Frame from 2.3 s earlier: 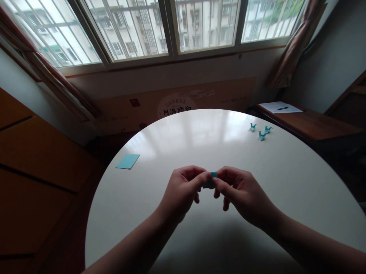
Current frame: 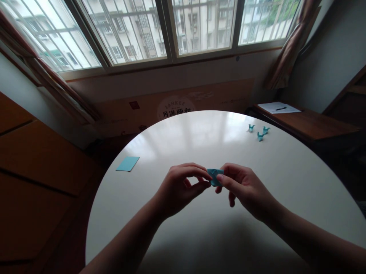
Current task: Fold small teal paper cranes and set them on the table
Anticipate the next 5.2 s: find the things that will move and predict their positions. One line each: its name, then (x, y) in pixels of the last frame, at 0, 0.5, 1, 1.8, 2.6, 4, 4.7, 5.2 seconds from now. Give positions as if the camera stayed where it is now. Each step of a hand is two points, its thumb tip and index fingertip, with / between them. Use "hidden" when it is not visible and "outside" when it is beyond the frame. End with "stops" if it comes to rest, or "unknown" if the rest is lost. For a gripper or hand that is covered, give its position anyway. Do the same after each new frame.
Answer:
left hand: (211, 184)/(213, 183) (208, 181)/(212, 174) (211, 183)/(212, 176) (206, 188)/(209, 182) (211, 176)/(205, 171) (212, 173)/(211, 183) (213, 175)/(212, 180) (212, 174)/(212, 179)
right hand: (214, 177)/(214, 184) (214, 177)/(211, 184) (214, 179)/(211, 185) (210, 181)/(210, 187) (211, 181)/(209, 187) (209, 180)/(207, 186) stops

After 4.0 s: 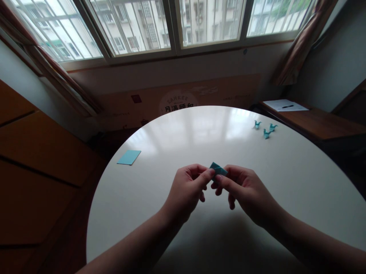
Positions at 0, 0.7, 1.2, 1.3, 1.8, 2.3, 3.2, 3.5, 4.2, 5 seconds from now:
folded teal origami paper: (217, 170) (218, 170) (217, 171) (216, 174) (217, 178) (218, 180) (215, 180) stops
left hand: (217, 169)/(216, 180) (218, 172)/(217, 177) (217, 170)/(217, 176) (216, 170)/(215, 170) (216, 176)/(218, 173) (215, 177)/(223, 179) (216, 175)/(216, 180) (216, 175)/(214, 180) (212, 176)/(213, 181) (215, 175)/(214, 181)
right hand: (213, 177)/(211, 183) (212, 179)/(209, 183) (212, 179)/(211, 186) (212, 178)/(212, 187) (215, 177)/(212, 179) (221, 171)/(212, 179) (216, 174)/(211, 175) (216, 175)/(210, 175) (214, 174)/(210, 177) (214, 176)/(211, 181)

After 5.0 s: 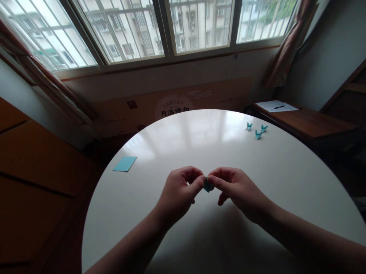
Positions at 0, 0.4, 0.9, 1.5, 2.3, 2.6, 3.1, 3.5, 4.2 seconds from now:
folded teal origami paper: (208, 184) (209, 179) (206, 176) (206, 176) (208, 175) (207, 174) stops
left hand: (209, 178)/(208, 183) (209, 178)/(208, 173) (203, 173)/(199, 172) (204, 178)/(207, 170) (207, 179)/(205, 181) (203, 177)/(207, 175) (207, 179)/(210, 177) (205, 180)/(207, 179) (199, 179)/(204, 172)
right hand: (207, 179)/(205, 184) (210, 174)/(204, 176) (209, 178)/(214, 174) (208, 186)/(210, 176) (211, 183)/(213, 174) (210, 181)/(211, 175) (210, 179)/(208, 176) (209, 183)/(206, 176) (207, 181)/(210, 173)

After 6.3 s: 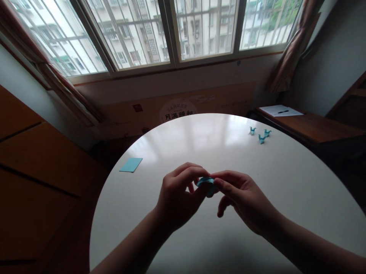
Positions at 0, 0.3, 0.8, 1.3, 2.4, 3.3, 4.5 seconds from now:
folded teal origami paper: (208, 185) (209, 183) (210, 177) (210, 180) (204, 177) (212, 180) (208, 184)
left hand: (213, 183)/(212, 181) (209, 183)/(211, 179) (205, 173)/(207, 173) (213, 179)/(207, 175) (205, 174)/(204, 173) (213, 178)/(209, 177) (201, 175)/(206, 169)
right hand: (215, 183)/(206, 176) (215, 180)/(208, 175) (217, 175)/(211, 174) (214, 181)/(208, 178) (208, 187)/(212, 180) (214, 187)/(218, 183) (212, 185)/(209, 175)

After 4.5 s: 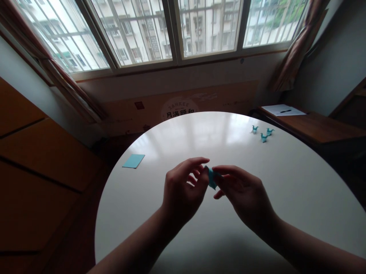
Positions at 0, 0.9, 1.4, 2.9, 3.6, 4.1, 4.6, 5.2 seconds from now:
folded teal origami paper: (211, 178) (216, 171) (222, 173) (218, 172) (220, 175) (214, 171) (215, 174) (212, 175)
left hand: (204, 170)/(209, 164) (215, 171)/(213, 163) (219, 179)/(220, 175) (218, 176)/(216, 167) (216, 179)/(218, 168) (215, 170)/(210, 164) (222, 178)/(217, 172) (218, 174)/(215, 173)
right hand: (215, 179)/(212, 170) (220, 173)/(218, 165) (218, 176)/(221, 171) (221, 175)/(223, 170) (221, 177)/(223, 174) (221, 175)/(220, 163) (216, 176)/(213, 168) (215, 180)/(213, 166)

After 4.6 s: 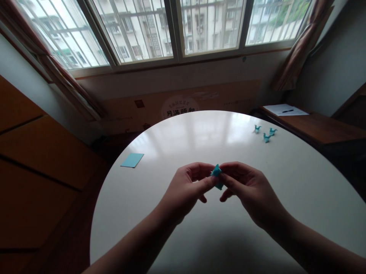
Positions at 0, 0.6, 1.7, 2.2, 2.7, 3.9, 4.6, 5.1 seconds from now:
left hand: (224, 181)/(219, 174) (220, 176)/(217, 175) (213, 172)/(214, 172) (218, 175)/(218, 177) (210, 169)/(212, 166) (199, 156)/(201, 166) (206, 167)/(208, 175) (219, 174)/(218, 177)
right hand: (218, 178)/(215, 169) (217, 182)/(214, 167) (212, 186)/(214, 173) (213, 187)/(216, 175) (215, 182)/(217, 174) (219, 178)/(222, 170) (217, 179)/(220, 172) (219, 175)/(217, 170)

